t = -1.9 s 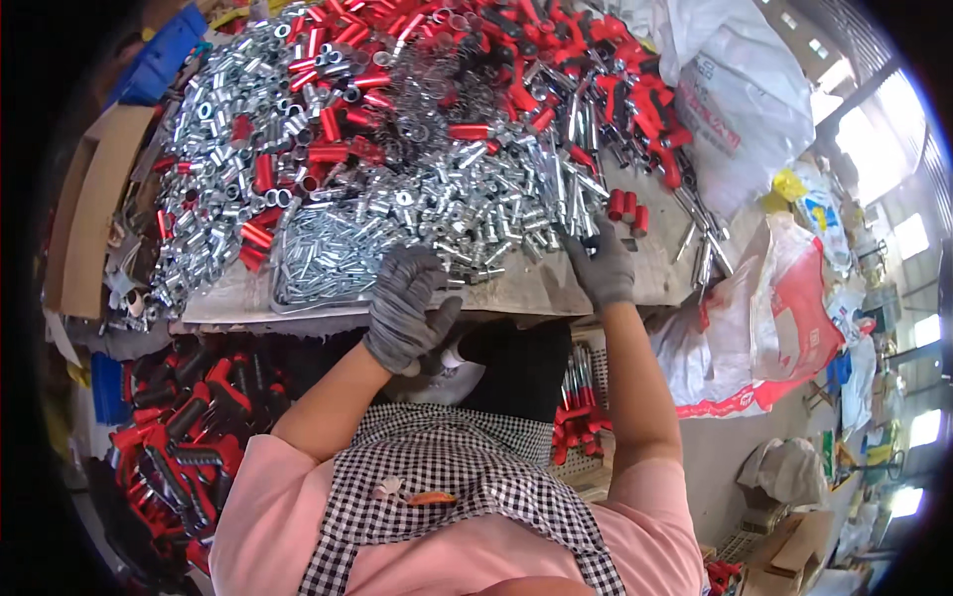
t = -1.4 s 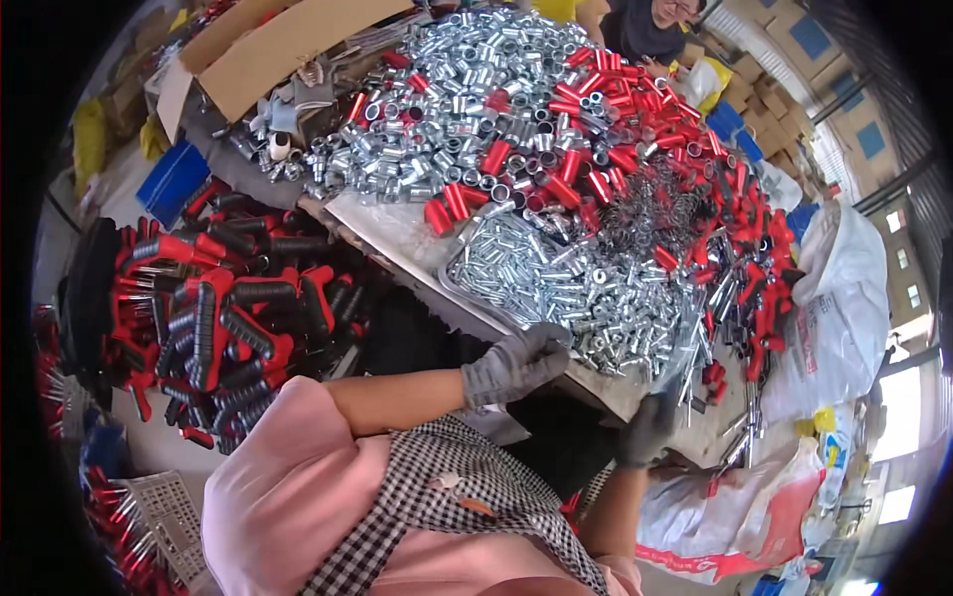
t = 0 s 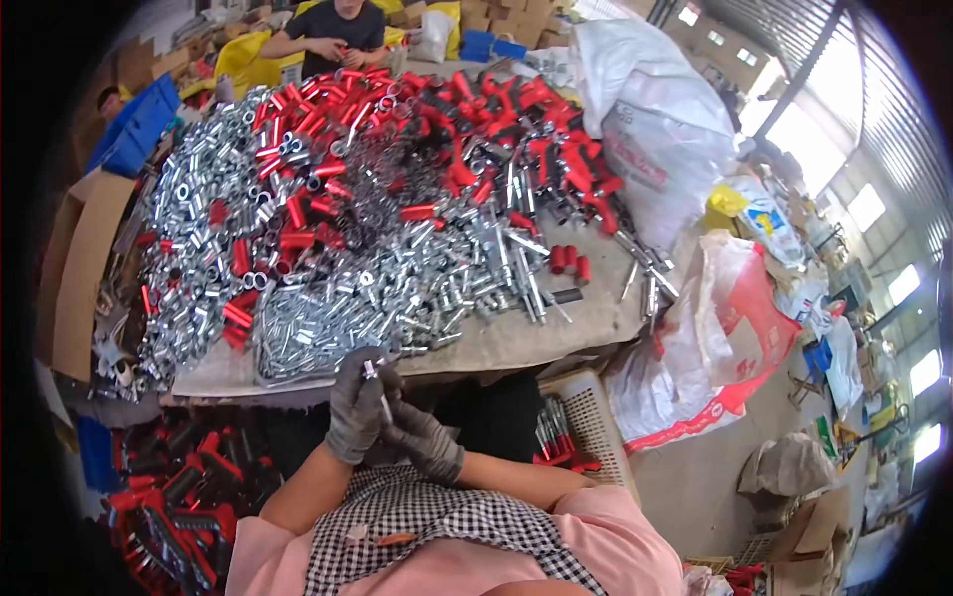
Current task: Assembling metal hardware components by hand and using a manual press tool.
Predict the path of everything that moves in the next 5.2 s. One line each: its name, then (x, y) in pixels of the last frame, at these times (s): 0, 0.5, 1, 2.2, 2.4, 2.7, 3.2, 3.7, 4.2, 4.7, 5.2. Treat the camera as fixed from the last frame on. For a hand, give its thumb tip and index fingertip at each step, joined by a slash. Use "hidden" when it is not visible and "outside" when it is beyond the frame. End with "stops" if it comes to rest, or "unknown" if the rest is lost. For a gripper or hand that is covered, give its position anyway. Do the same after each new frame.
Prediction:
thin steel rod: (384, 405) (363, 404) (341, 402) (397, 369) (407, 375) (423, 384) (450, 400) (442, 392) (454, 401) (422, 374) (439, 333)
silver inner tube with side holes: hidden hidden hidden (283, 227) (359, 399) (362, 417) (410, 374) (400, 369) (410, 375) (383, 349) (411, 301)
left hand: (380, 381)/(377, 353) (363, 395)/(362, 367) (330, 386)/(322, 373) (259, 221)/(261, 211) (346, 397)/(346, 375) (376, 435)/(371, 418) (333, 270)/(306, 251) (361, 271)/(331, 243) (334, 258)/(312, 239) (355, 256)/(335, 248) (318, 214)/(300, 213)
right hand: (385, 428)/(372, 406) (371, 427)/(363, 419) (350, 414)/(342, 407) (397, 385)/(395, 368) (380, 423)/(372, 380) (376, 453)/(364, 395) (435, 406)/(427, 384) (428, 395)/(421, 377) (433, 406)/(427, 384) (410, 379)/(405, 362) (430, 335)/(427, 338)

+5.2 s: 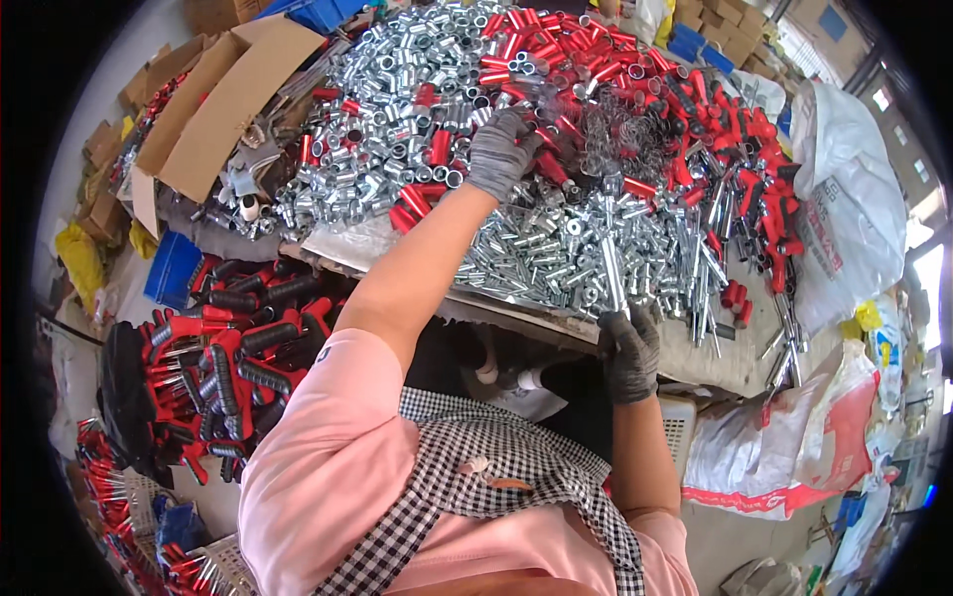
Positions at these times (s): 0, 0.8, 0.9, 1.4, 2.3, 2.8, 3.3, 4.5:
thin steel rod: (625, 314) (615, 274) (611, 277) (593, 285) hidden hidden hidden (547, 304)
silver inner tube with side holes: (614, 273) (624, 219) (617, 222) (573, 244) (510, 227) (546, 205) (529, 210) (577, 242)
left hand: (543, 145)/(524, 135) (539, 226)/(553, 208) (531, 208)/(541, 184) (461, 123)/(462, 106) (441, 245)/(443, 220) (475, 247)/(476, 222) (459, 216)/(464, 217) (488, 280)/(498, 261)
right hand: (619, 313)/(610, 313) (611, 242)/(603, 238) (602, 244)/(597, 240) (578, 279)/(575, 268) (503, 257)/(505, 259) (528, 216)/(526, 227) (509, 253)/(525, 226) (525, 282)/(539, 281)

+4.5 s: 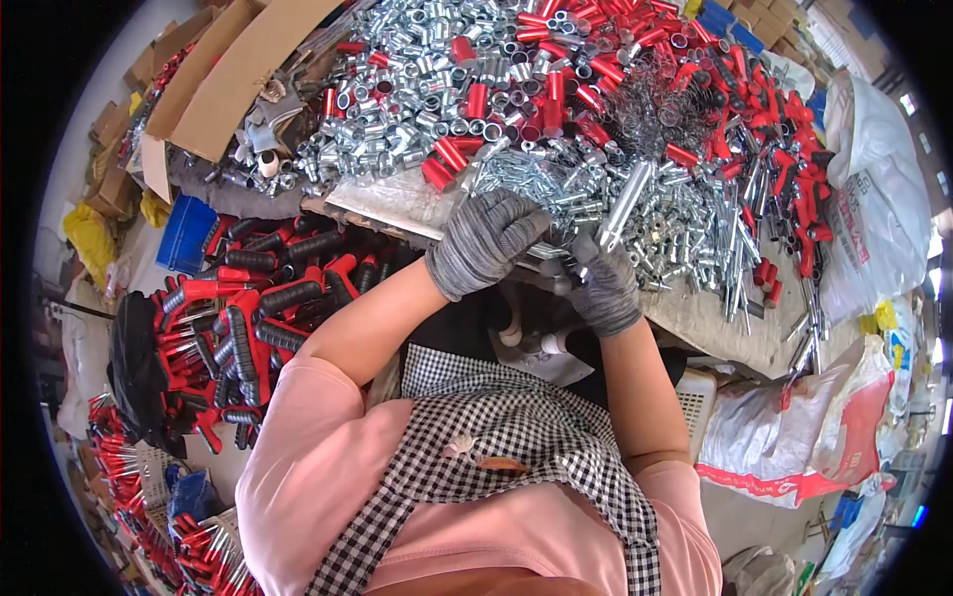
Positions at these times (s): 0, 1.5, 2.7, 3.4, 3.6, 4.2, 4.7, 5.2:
thin steel rod: (591, 265) hidden hidden hidden hidden hidden hidden (645, 365)
silver inner tube with side holes: (625, 203) (625, 290) (588, 317) (543, 305) (552, 308) (612, 251) (667, 185) (603, 335)
left hand: (530, 237)/(543, 217) (531, 255)/(557, 284) (510, 240)/(529, 260) (532, 301)/(543, 227) (538, 302)/(550, 261) (502, 217)/(512, 237) (497, 237)/(495, 219) (549, 328)/(568, 293)
right hand: (571, 240)/(583, 240) (588, 259)/(607, 266) (581, 270)/(602, 282) (565, 275)/(578, 273) (570, 271)/(586, 274) (584, 250)/(597, 245) (661, 195)/(654, 189) (630, 372)/(631, 340)

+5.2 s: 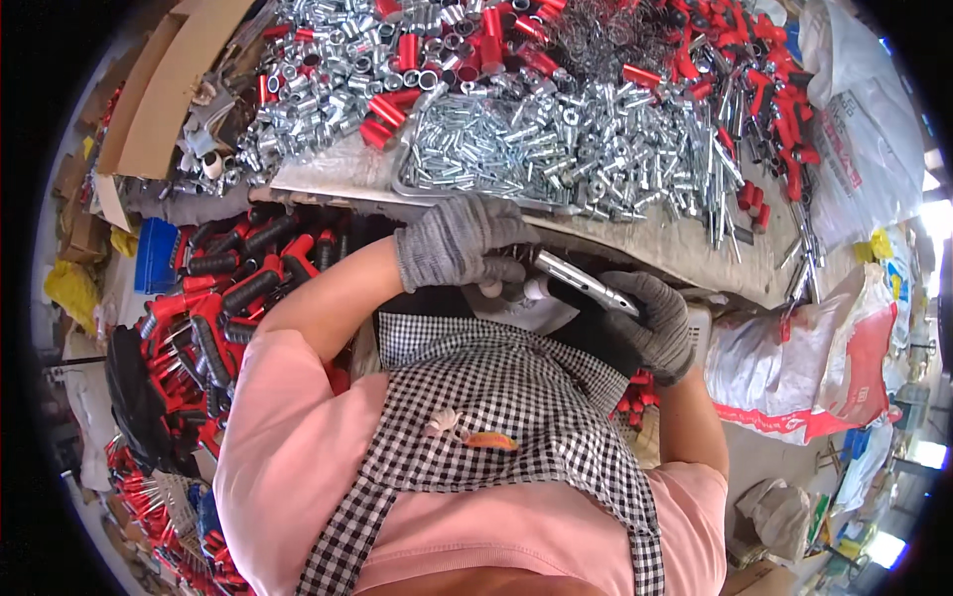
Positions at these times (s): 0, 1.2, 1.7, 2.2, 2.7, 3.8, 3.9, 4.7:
silver inner tube with side holes: (573, 277) (673, 250) (711, 282) (705, 294) (670, 272) hidden hidden hidden
steel coil spring: hidden hidden (711, 257) (707, 263) (659, 238) hidden hidden hidden
tapered chrome outer barrel: hidden hidden (717, 68) (743, 152) hidden (524, 259) (529, 276) (541, 270)
chrome tube: hidden hidden hidden (740, 142) outside (447, 34) stops
left hand: (513, 277)/(529, 236) (658, 257)/(688, 214) (740, 115)/(713, 76) (710, 155)/(727, 110) (453, 22)/(422, 13) (476, 237)/(474, 194) (482, 260)/(488, 244) (498, 156)/(499, 145)
right hand: (609, 315)/(607, 279) (669, 267)/(667, 241) (713, 291)/(711, 282) (704, 296)/(699, 284) (675, 287)/(660, 263) (553, 299)/(562, 277) (554, 311)/(564, 288) (552, 302)/(548, 283)

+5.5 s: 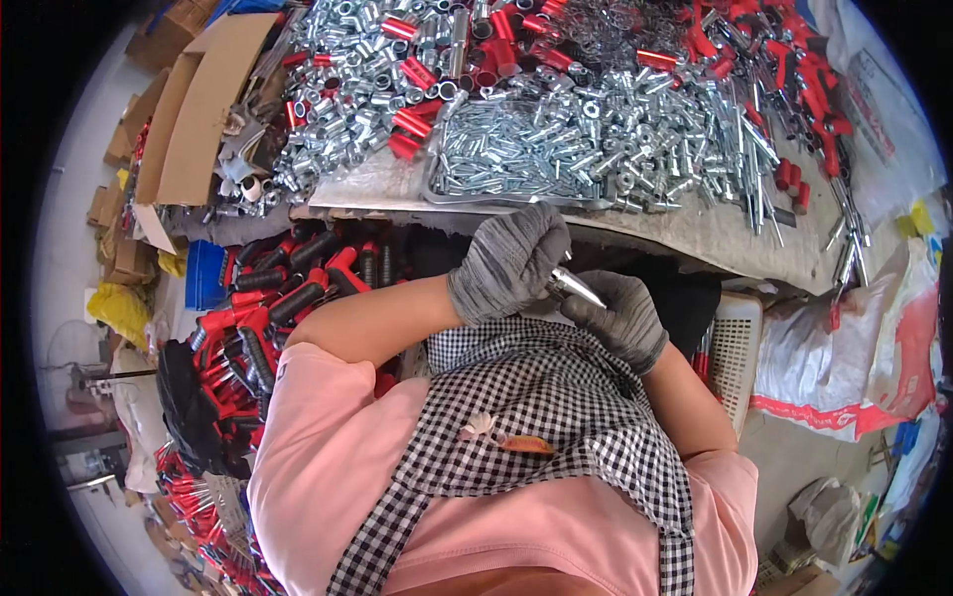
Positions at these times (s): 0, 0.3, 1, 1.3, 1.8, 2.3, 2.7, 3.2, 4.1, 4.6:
tapered chrome outer barrel: (575, 286) (577, 298) (570, 302) (566, 299) (556, 304) (535, 274) (544, 212) (546, 219) (521, 307) (523, 322)
red metal sleeve: (418, 73) (418, 73) (418, 73) (418, 73) (418, 73) (418, 73) (418, 73) (434, 76) (530, 236) (547, 250)
left hand: (560, 241)/(559, 231) (560, 252)/(559, 256) (551, 298)/(539, 262) (547, 317)/(537, 289) (531, 320)/(532, 291) (509, 278)/(521, 260) (492, 162)/(504, 141) (417, 78)/(419, 70) (513, 256)/(545, 234) (527, 273)/(560, 273)
right hand: (564, 305)/(561, 283) (560, 318)/(576, 275) (573, 318)/(584, 279) (563, 321)/(573, 285) (556, 320)/(560, 282) (566, 304)/(551, 262) (565, 260)/(558, 232) (578, 258)/(551, 245) (529, 329)/(510, 306) (609, 168)/(603, 151)

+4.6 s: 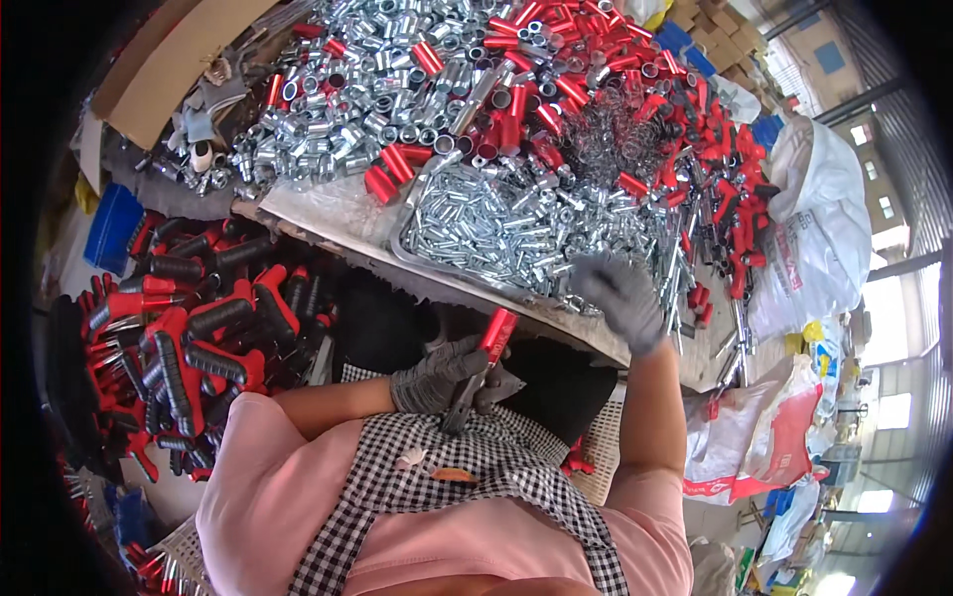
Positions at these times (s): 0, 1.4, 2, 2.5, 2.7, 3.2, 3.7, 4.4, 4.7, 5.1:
tapered chrome outer barrel: (466, 396) hidden hidden hidden hidden (426, 271) (431, 275) (426, 282) hidden hidden
red metal sleeve: (497, 334) (472, 311) (466, 252) (451, 215) (450, 207) (444, 179) (446, 189) (438, 184) (431, 197) (433, 205)
left hand: (485, 356)/(503, 357) (491, 355)/(474, 342) (483, 291)/(461, 267) (470, 253)/(444, 205) (471, 244)/(454, 197) (472, 211)/(458, 178) (479, 238)/(457, 173) (471, 216)/(460, 209) (459, 235)/(435, 186) (453, 238)/(430, 186)
right hand: (582, 284)/(577, 264) (571, 232)/(586, 221) (572, 240)/(579, 224) (555, 193)/(564, 183) (555, 187)/(562, 180) (550, 193)/(549, 187) (536, 189)/(535, 191) (536, 214)/(549, 205) (517, 205)/(518, 203) (502, 199)/(497, 208)

